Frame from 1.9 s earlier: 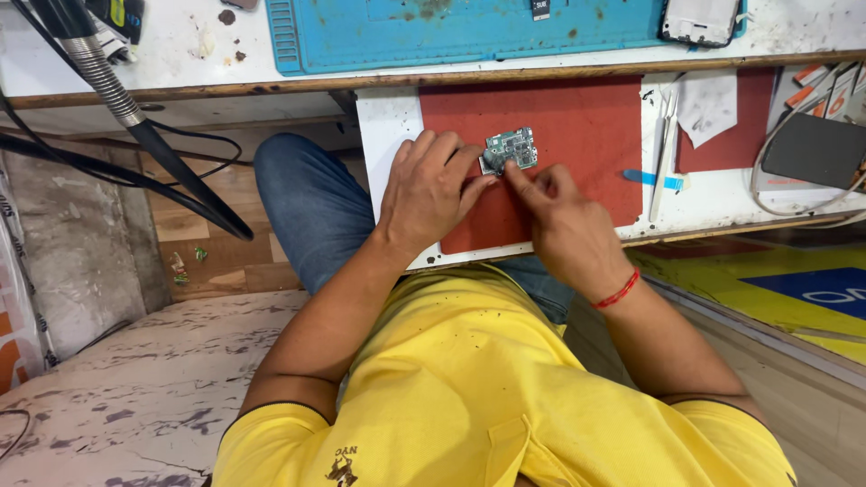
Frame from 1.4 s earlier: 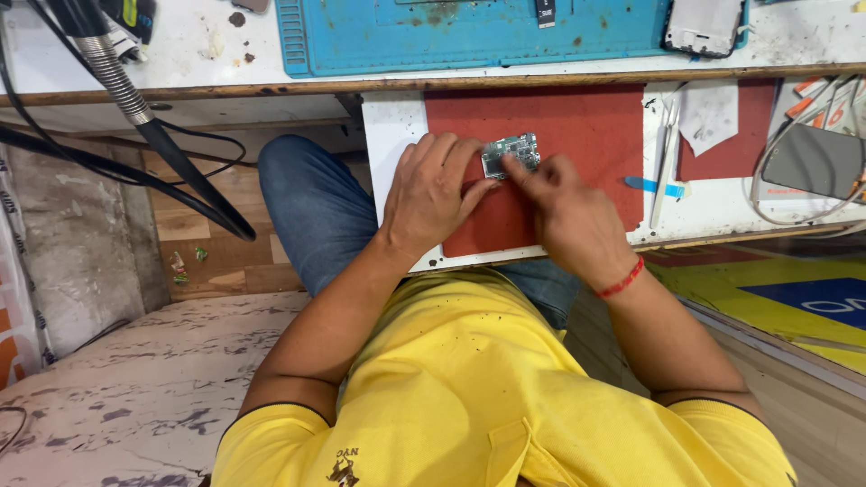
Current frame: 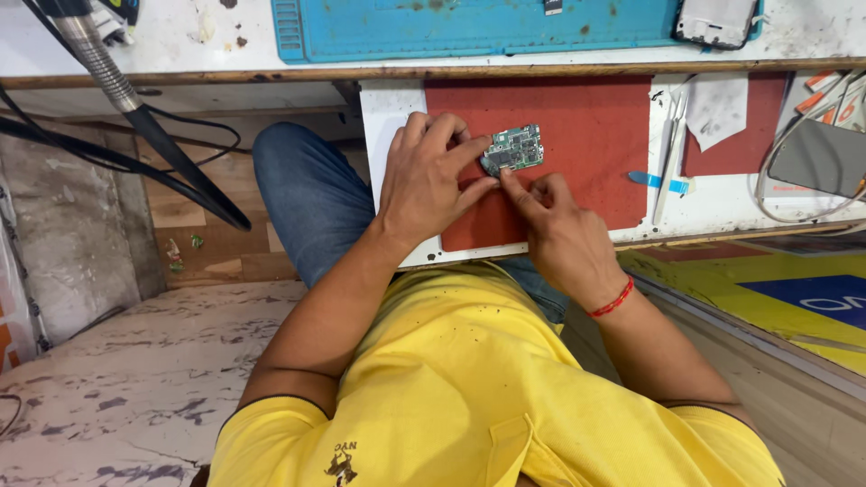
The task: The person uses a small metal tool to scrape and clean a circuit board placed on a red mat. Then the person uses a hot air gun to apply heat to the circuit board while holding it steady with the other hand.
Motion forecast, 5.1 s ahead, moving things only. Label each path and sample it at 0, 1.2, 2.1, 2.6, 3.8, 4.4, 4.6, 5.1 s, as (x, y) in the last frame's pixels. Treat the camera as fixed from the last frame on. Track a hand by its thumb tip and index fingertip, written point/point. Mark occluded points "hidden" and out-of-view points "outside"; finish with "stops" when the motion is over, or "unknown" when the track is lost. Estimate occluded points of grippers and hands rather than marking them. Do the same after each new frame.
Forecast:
small green circuit board: (513, 149) (510, 152) (500, 152) (500, 152) (500, 163) (496, 160) stops
black hot air gun with hose: (64, 7) (64, 7) outside (324, 64) (391, 216) (406, 233) (399, 236) (394, 222)
purple-handled toothbrush: (492, 168) (522, 177) (608, 139) (641, 136) stops
left hand: (492, 189)/(486, 145) (491, 182)/(486, 144) (96, 11)/outside (313, 116)/(288, 35) (454, 192)/(443, 160) (463, 205)/(451, 173) (460, 207)/(450, 178) (451, 197)/(439, 169)
right hand: (537, 210)/(495, 157) (550, 213)/(524, 166) (605, 160)/(613, 142) (543, 174)/(612, 123) (531, 194)/(516, 138) (513, 184)/(496, 129) (526, 183)/(508, 134) (519, 187)/(501, 139)

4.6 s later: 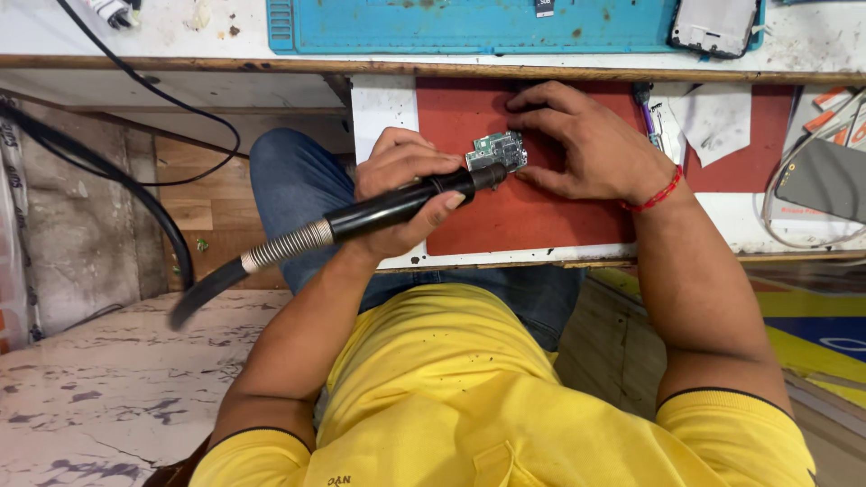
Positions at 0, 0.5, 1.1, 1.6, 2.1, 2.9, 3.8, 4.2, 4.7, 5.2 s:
black hot air gun with hose: (388, 210) (385, 195) (387, 216) (367, 206) (358, 213) (386, 233) (389, 230) (362, 215) (367, 213) (383, 229)
left hand: (454, 188)/(445, 159) (446, 178)/(435, 150) (446, 197)/(436, 166) (437, 184)/(421, 160) (434, 196)/(416, 162) (451, 219)/(433, 176) (459, 216)/(437, 176) (444, 208)/(429, 174) (443, 200)/(429, 167) (453, 213)/(435, 179)
right hand: (524, 174)/(509, 122) (517, 177)/(501, 127) (506, 184)/(493, 133) (490, 180)/(468, 116) (510, 183)/(495, 126) (520, 174)/(504, 126) stops

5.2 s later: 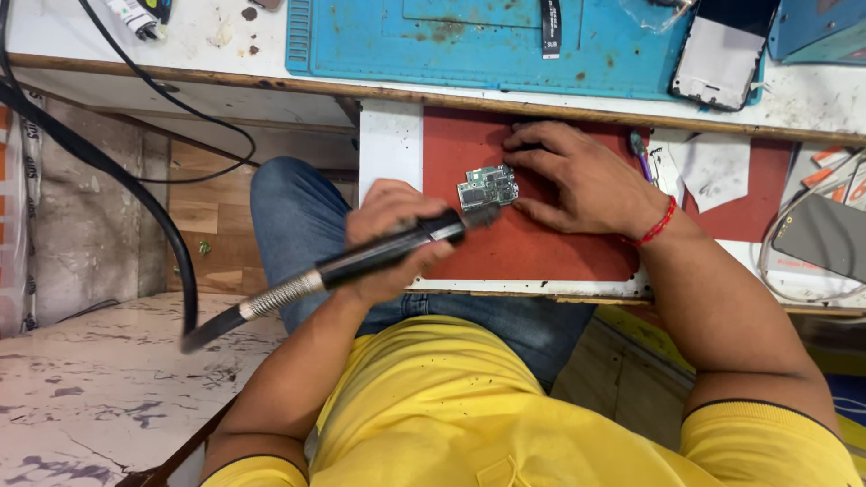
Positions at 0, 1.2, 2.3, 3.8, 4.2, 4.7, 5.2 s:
black hot air gun with hose: (382, 253) (388, 255) (392, 257) (361, 238) (370, 250) stops
left hand: (452, 240)/(436, 205) (451, 239)/(433, 199) (455, 242)/(437, 205) (437, 227)/(418, 196) (437, 232)/(418, 194) (441, 237)/(427, 199) (440, 229)/(420, 195)
right hand: (521, 204)/(508, 158) (521, 203)/(509, 157) (519, 203)/(507, 156) (518, 205)/(497, 149) (515, 206)/(502, 116) (512, 205)/(495, 121) (516, 205)/(499, 151)

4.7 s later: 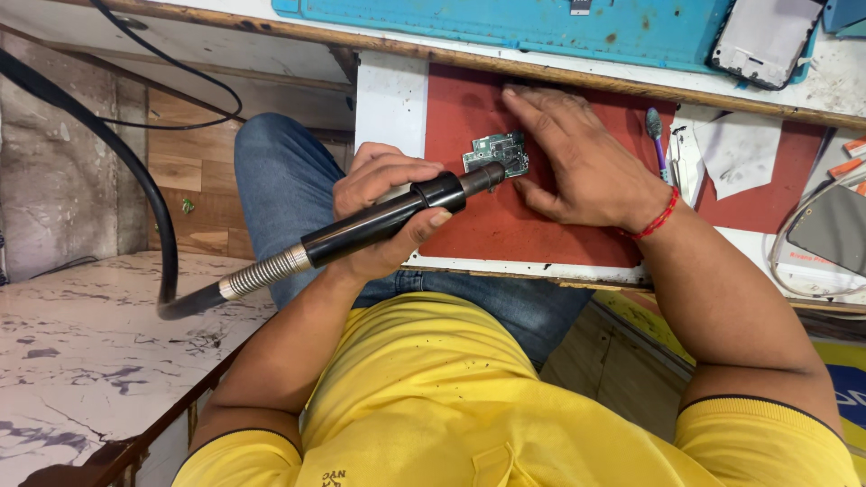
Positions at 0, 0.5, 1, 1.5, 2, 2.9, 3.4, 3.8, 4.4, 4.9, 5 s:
black hot air gun with hose: (374, 223) (373, 228) (362, 215) (364, 220) (384, 237) (376, 221) (372, 223) (353, 208) (380, 235) (369, 225) (360, 219)
right hand: (521, 185)/(510, 91) (525, 185)/(511, 125) (524, 183)/(509, 128) (523, 183)/(514, 131) (522, 184)/(512, 133) (526, 185)/(513, 131) (526, 185)/(511, 130) (525, 185)/(510, 131) (522, 184)/(514, 133) (521, 181)/(512, 125) (521, 183)/(512, 126)

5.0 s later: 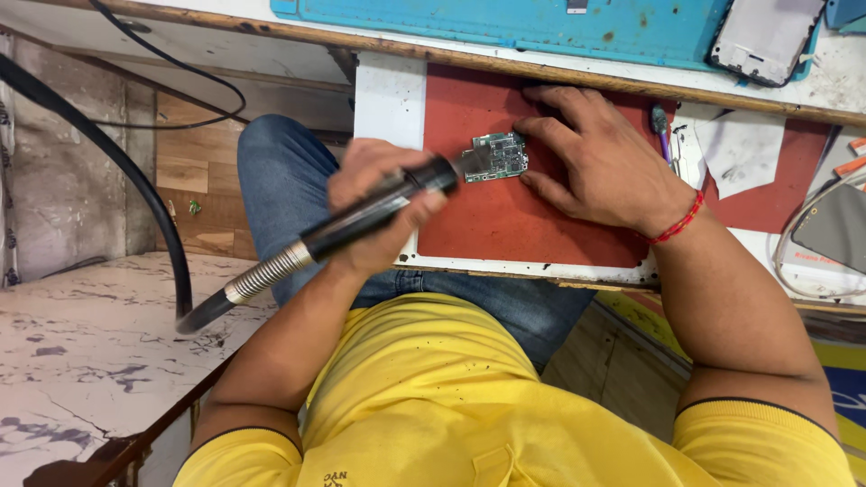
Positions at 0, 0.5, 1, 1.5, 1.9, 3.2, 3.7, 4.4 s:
black hot air gun with hose: (368, 214) (381, 223) (382, 222) (362, 203) (378, 219) (388, 226) (388, 227) (374, 209)

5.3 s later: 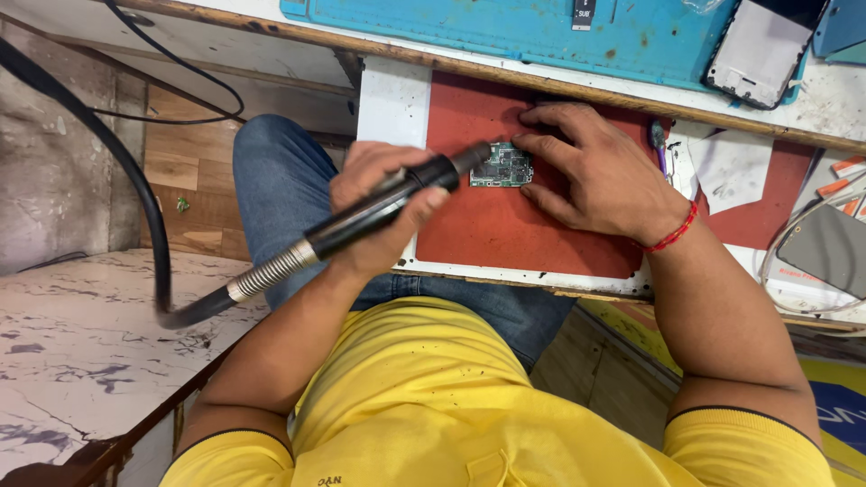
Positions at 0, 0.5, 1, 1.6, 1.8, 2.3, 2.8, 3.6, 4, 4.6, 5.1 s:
black hot air gun with hose: (372, 211) (369, 213) (387, 224) (373, 210) (376, 215) (366, 218) (382, 230) (380, 218) (390, 231) (373, 213) (390, 228)
left hand: (453, 206)/(438, 174) (452, 212)/(433, 175) (460, 218)/(444, 178) (453, 203)/(435, 168) (453, 205)/(436, 169) (444, 204)/(430, 179) (448, 212)/(432, 181) (454, 203)/(435, 163) (458, 220)/(442, 175) (456, 211)/(438, 172) (459, 223)/(443, 178)

